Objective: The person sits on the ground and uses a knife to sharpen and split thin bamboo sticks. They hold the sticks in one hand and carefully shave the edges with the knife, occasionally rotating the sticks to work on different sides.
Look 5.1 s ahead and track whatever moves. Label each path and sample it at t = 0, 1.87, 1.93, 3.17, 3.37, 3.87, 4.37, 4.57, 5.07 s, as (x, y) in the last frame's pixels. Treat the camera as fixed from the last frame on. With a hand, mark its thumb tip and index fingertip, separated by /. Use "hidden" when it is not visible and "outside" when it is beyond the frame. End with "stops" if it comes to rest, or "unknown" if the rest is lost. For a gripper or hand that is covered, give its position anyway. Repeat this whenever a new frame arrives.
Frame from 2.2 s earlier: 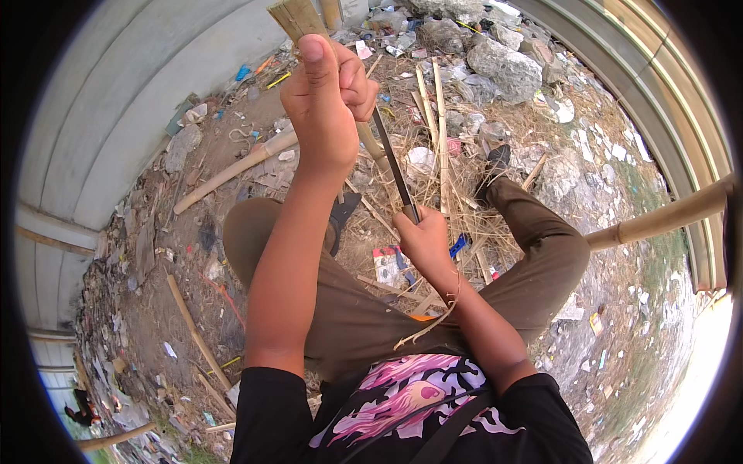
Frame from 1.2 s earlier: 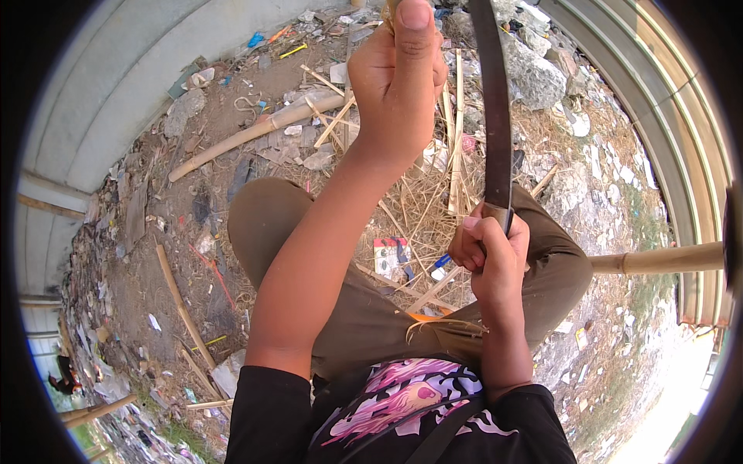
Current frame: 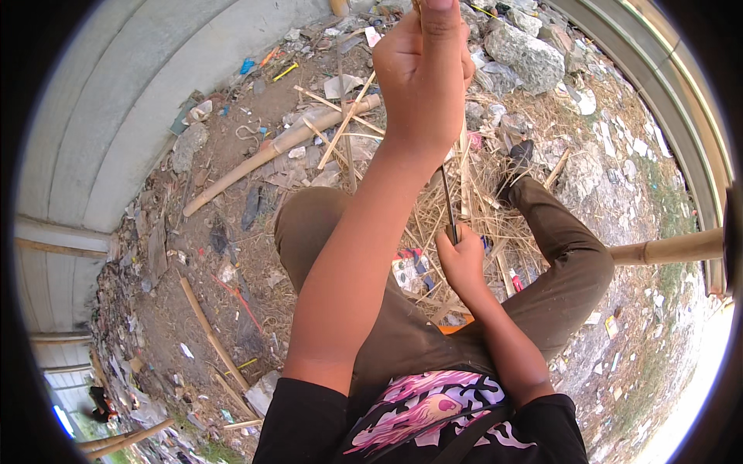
flat split bamboo stick: (430, 99) (430, 117) (426, 112) (398, 115) (410, 104) (418, 111) (414, 125) (419, 123) (411, 109)
machete with wooden handle: (448, 203) (443, 197) (445, 194) (475, 105) (436, 186) (478, 127) (433, 179) (455, 163) (442, 208)
left hand: outside/(456, 52) outside/(412, 40) outside/(409, 40) outside/(361, 31) outside/(375, 28) outside/(388, 24) outside/(398, 38) outside/(403, 35) outside/(386, 27)
right hand: (443, 232)/(451, 245) (442, 225)/(449, 236) (445, 226)/(451, 235) (456, 196)/(464, 215) (438, 217)/(445, 229) (455, 196)/(463, 214) (436, 217)/(442, 231) (447, 212)/(458, 225) (437, 222)/(441, 231)

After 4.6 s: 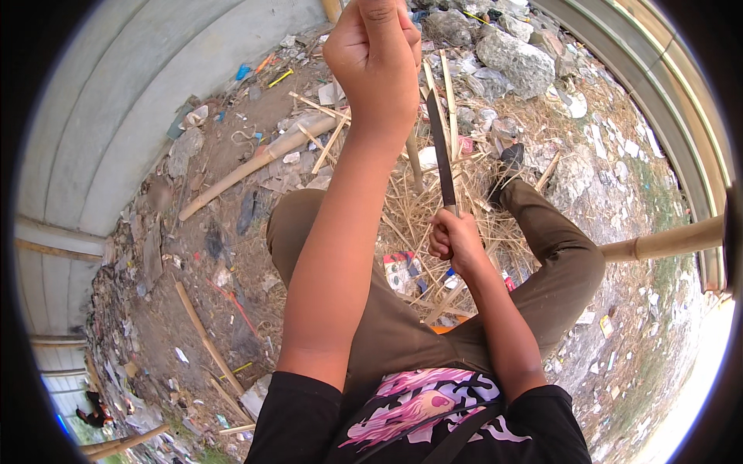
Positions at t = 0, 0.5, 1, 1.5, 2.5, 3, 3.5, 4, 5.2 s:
flat split bamboo stick: (405, 122) (398, 109) (400, 122) (400, 117) (383, 164) (379, 128) (382, 126) (381, 118) (383, 83)
machete with wooden handle: (443, 165) (432, 210) (574, 212) (432, 195) (450, 154) (430, 214) (437, 230) (450, 165) (439, 151)
left hand: outside/(391, 41) outside/(375, 33) outside/(376, 35) outside/(364, 42) outside/(378, 33) outside/(348, 34) outside/(345, 35) outside/(344, 31) outside
right hand: (437, 212)/(448, 225) (428, 224)/(432, 233) (458, 204)/(460, 224) (433, 221)/(448, 226) (440, 204)/(451, 221) (425, 235)/(435, 241) (430, 246)/(435, 255) (434, 207)/(444, 218) (417, 213)/(424, 225)

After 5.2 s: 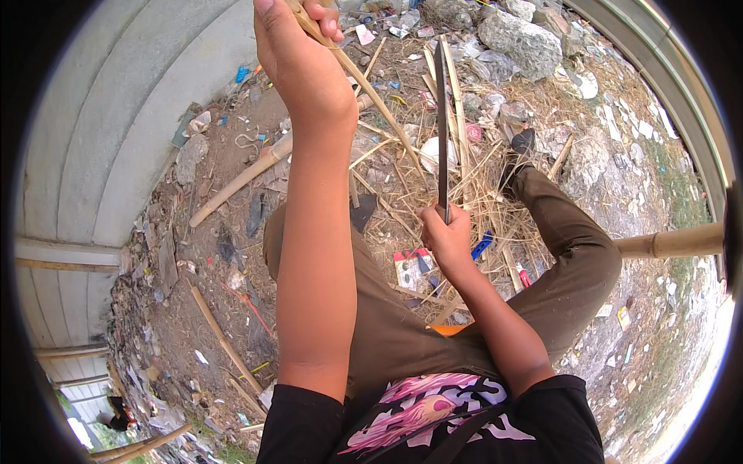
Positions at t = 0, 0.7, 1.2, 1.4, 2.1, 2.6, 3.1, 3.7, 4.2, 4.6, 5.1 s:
flat split bamboo stick: (362, 84) (379, 94) (375, 101) (384, 105) (365, 95) (376, 114) (372, 103) (364, 83) (380, 82) (409, 124) (383, 161)
machete with wooden handle: (442, 145) (439, 141) (578, 130) (421, 188) (433, 213) (537, 158) (413, 149) (409, 156) (433, 223) stops
left hand: outside outside/(358, 27) outside/(349, 41) outside/(353, 41) outside/(330, 41) outside/(342, 35) outside/(334, 41) outside/(327, 39) (286, 2)/(357, 2) (375, 53)/(357, 43) (356, 113)/(336, 95)
right hand: (423, 212)/(430, 225) (422, 212)/(430, 229) (450, 203)/(461, 226) (420, 208)/(429, 222) (425, 229)/(429, 241) (430, 208)/(437, 225) (407, 207)/(417, 221) (404, 219)/(408, 228) (428, 210)/(437, 209) (419, 105)/(430, 75) (438, 72)/(426, 84)

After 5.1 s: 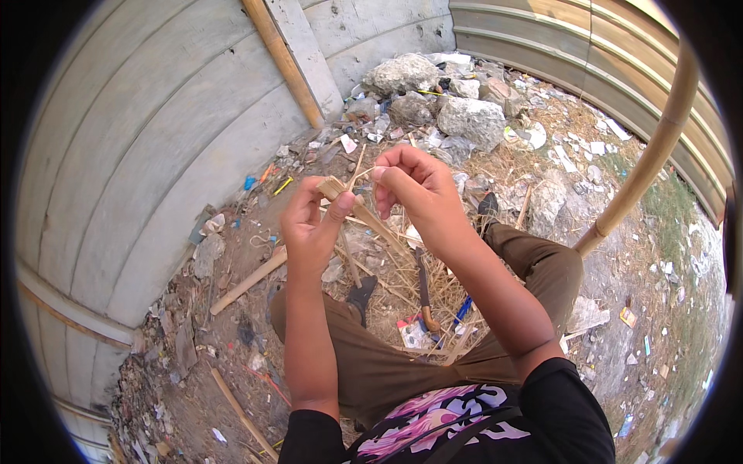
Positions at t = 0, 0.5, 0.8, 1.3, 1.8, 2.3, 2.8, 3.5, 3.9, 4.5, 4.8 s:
flat split bamboo stick: (366, 216) (359, 218) (360, 218) (303, 231) (287, 237) (281, 256) (296, 253) (353, 281) (320, 263) (327, 272) (316, 294)
small blue-handled knife: (460, 314) (460, 314) (460, 314) (460, 314) (460, 314) (454, 308) (390, 256) (400, 287) (387, 282) (393, 288) (384, 297)
left hand: (350, 195)/(340, 188) (341, 197)/(332, 190) (349, 207)/(337, 194) (244, 199)/(254, 190) (212, 216)/(233, 209) (187, 230)/(206, 225) (221, 232)/(260, 233) (256, 280)/(296, 278) (239, 247)/(275, 250) (269, 285)/(305, 281) (210, 344)/(254, 334)
right hand: (381, 170)/(378, 176) (404, 182)/(403, 167) (356, 185)/(356, 183) (454, 247)/(459, 247) (471, 307)/(469, 300) (468, 304)/(469, 301) (428, 268)/(431, 281) (403, 304)/(404, 321) (400, 296)/(404, 309) (408, 311)/(413, 323) (400, 322)/(409, 333)

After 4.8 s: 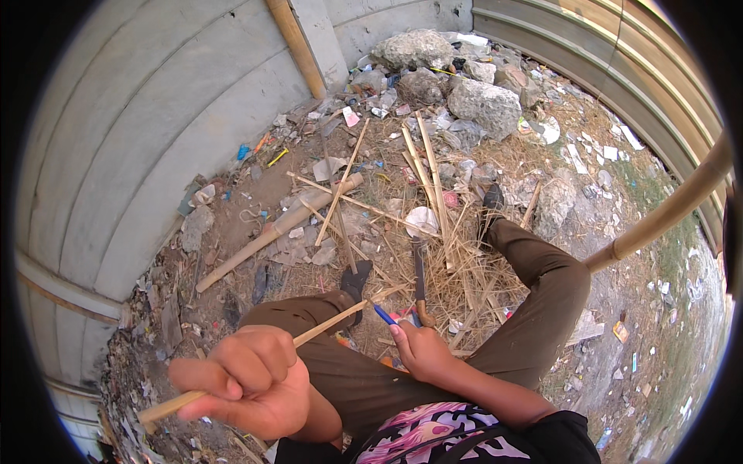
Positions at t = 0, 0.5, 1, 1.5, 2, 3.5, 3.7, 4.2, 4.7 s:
flat split bamboo stick: (304, 338) (316, 333) (307, 349) (311, 325) (324, 324) (335, 298) (327, 292) (313, 287) (333, 305)
small blue-handled knife: (383, 314) (382, 313) (402, 324) (403, 337) (393, 325) (408, 300) (427, 313) (384, 292) (388, 311)
left hand: (182, 408)/(230, 386) (211, 375)/(260, 358) (191, 431)/(233, 407) (214, 355)/(255, 337) (256, 344)/(296, 322) (277, 304)/(319, 296) (264, 290)/(307, 285) (240, 284)/(286, 282) (280, 330)/(322, 313)
right hand: (396, 328)/(404, 337) (396, 326)/(401, 347) (411, 324)/(409, 346) (404, 340)/(415, 347) (409, 324)/(419, 329) (418, 304)/(418, 316) (422, 309)/(429, 322) (412, 303)/(410, 323) (412, 327)/(410, 344)

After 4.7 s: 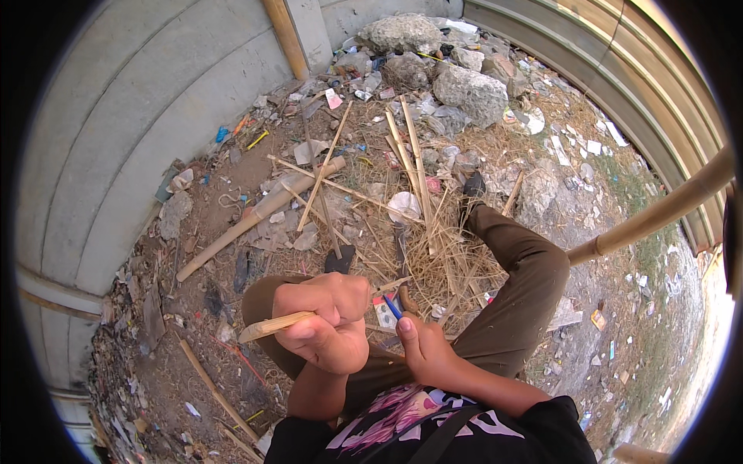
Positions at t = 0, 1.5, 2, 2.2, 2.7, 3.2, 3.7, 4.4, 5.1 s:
flat split bamboo stick: (342, 305) (346, 293) (353, 297) (346, 301) (349, 304) (370, 302) (364, 295) (331, 267) (364, 307)
small blue-handled knife: (391, 306) (377, 310) (379, 317) (363, 326) (365, 310) (373, 314) (386, 299) (385, 278) (388, 302)
left hand: (293, 336)/(329, 312) (266, 348)/(307, 325) (286, 350)/(326, 323) (271, 350)/(313, 320) (275, 357)/(316, 332) (301, 380)/(338, 343) (262, 353)/(309, 331) (196, 287)/(247, 257) (278, 344)/(311, 311)
right hand: (404, 316)/(401, 332) (393, 317)/(394, 329) (394, 333)/(393, 337) (381, 346)/(375, 335) (385, 326)/(387, 337) (394, 321)/(393, 341) (397, 307)/(394, 327) (396, 286)/(394, 308) (400, 314)/(401, 331)

